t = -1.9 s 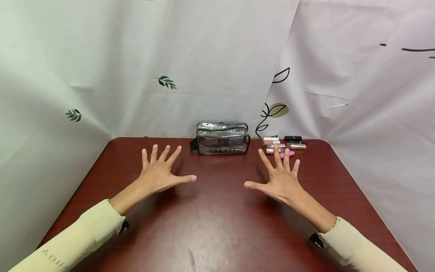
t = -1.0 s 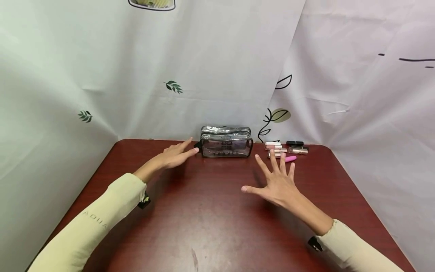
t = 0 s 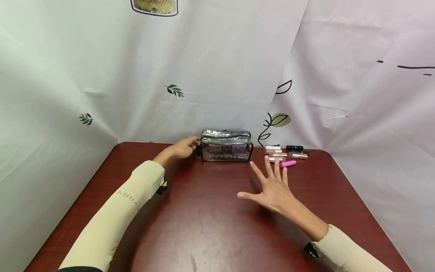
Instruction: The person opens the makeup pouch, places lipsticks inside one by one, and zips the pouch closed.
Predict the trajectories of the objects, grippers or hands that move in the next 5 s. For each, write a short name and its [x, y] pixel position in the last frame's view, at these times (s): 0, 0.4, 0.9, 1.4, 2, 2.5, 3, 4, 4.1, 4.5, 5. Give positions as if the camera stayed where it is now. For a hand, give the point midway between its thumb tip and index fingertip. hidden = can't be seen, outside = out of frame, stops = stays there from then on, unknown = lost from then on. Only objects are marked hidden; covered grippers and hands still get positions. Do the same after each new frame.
clear makeup pouch with black trim: [226, 147] [226, 147] [229, 151] [235, 154] [239, 154] [239, 153] [238, 153] [239, 153] [239, 153] [239, 154] [237, 156]
left hand: [194, 142] [196, 149] [200, 165] [215, 177] [223, 183] [225, 183] [226, 182] [224, 182] [223, 183] stops

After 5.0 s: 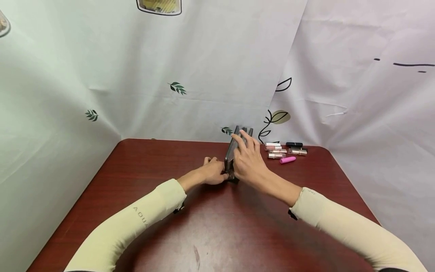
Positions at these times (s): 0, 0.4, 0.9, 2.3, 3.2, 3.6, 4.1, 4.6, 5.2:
clear makeup pouch with black trim: [238, 151] [235, 154] [234, 156] [239, 159] [238, 159] [233, 152] [229, 148] stops
left hand: [222, 179] [221, 181] [218, 182] [215, 184] [209, 178] [203, 158] [197, 149] [198, 142] [211, 134]
right hand: [237, 161] [236, 153] [240, 142] [256, 139] [256, 143] [257, 149] [252, 153] [253, 153] [265, 150]

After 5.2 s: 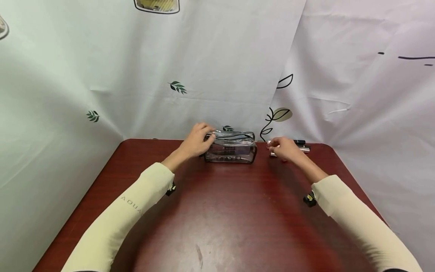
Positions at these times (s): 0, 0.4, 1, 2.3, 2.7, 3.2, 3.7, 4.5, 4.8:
bright pink lipstick: [286, 159] [286, 159] [291, 157] [287, 152] [285, 144] [281, 138] [267, 135] [241, 137] [236, 138]
right hand: [267, 148] [286, 155] [296, 156] [293, 154] [290, 147] [285, 141] [273, 137] [246, 138] [240, 138]

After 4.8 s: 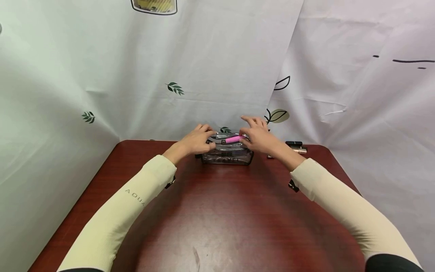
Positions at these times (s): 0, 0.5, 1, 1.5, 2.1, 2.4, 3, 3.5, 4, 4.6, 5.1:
bright pink lipstick: [234, 140] [229, 141] [240, 156] stops
right hand: [237, 139] [232, 140] [231, 141] [231, 140] [239, 135] [248, 133] [264, 141] [273, 150] [279, 155] stops

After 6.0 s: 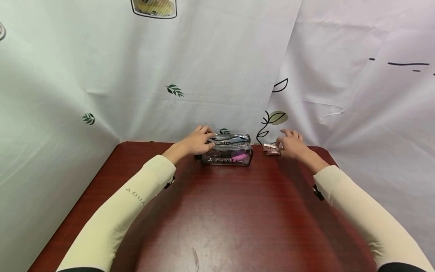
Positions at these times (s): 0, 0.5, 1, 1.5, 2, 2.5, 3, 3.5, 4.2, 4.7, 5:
metallic silver lipstick: [271, 146] [268, 137] [261, 133] [251, 131] [241, 133] [237, 135] [231, 137] [226, 139] [222, 160] stops
right hand: [277, 150] [272, 139] [265, 134] [254, 132] [244, 134] [240, 135] [233, 138] [229, 140] [225, 139] [227, 139] [230, 137]

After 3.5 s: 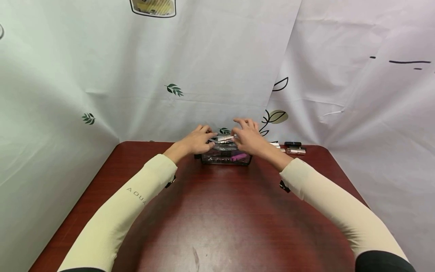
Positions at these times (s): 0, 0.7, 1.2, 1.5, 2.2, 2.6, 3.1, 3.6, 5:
metallic silver lipstick: [226, 138] [223, 159] stops
right hand: [229, 140] [225, 139] [227, 139] [230, 137] [251, 134] [264, 138] [272, 143] [278, 144] [280, 154]

